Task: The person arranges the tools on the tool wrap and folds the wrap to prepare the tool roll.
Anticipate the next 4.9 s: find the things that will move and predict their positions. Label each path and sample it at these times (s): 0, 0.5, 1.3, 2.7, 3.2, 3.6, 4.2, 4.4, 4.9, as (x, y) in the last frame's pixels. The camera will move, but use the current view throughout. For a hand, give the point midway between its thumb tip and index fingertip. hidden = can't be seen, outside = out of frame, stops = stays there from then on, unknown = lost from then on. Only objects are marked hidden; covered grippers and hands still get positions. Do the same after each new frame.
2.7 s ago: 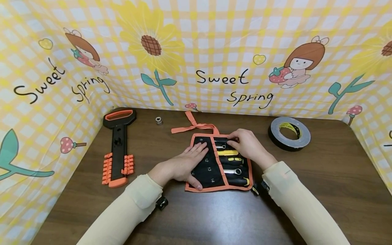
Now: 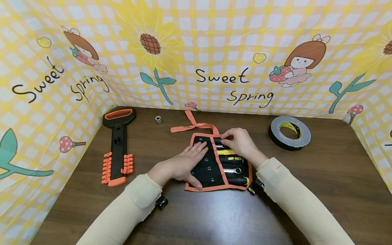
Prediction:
left hand: (200, 166) (201, 166) (201, 160) (196, 145) (197, 151) (197, 160) (191, 185) (190, 186) (189, 171)
right hand: (214, 139) (221, 137) (234, 140) (238, 144) (233, 151) (231, 160) (230, 181) (230, 183) (231, 175)

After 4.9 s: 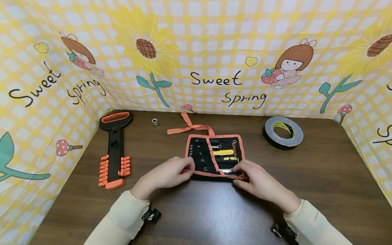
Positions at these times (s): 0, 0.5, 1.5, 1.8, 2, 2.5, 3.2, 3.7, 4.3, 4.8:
black tool wrap with orange trim: (215, 158) (215, 156) (214, 154) (214, 153) (215, 152) (215, 152) (213, 150) (213, 149) (213, 148) (214, 145)
left hand: (186, 172) (187, 164) (188, 166) (188, 164) (188, 162) (187, 150) (186, 147) (186, 150) (186, 147) (187, 141)
right hand: (226, 175) (228, 166) (229, 157) (226, 163) (227, 161) (227, 154) (227, 146) stops

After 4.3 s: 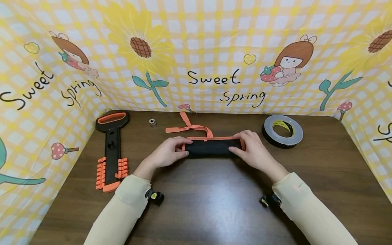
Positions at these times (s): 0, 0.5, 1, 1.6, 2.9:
black tool wrap with orange trim: (212, 148) (213, 145) (213, 141) (213, 137) (213, 141)
left hand: (184, 148) (185, 141) (187, 138) (186, 132) (189, 140)
right hand: (224, 143) (226, 145) (226, 140) (225, 132) (226, 138)

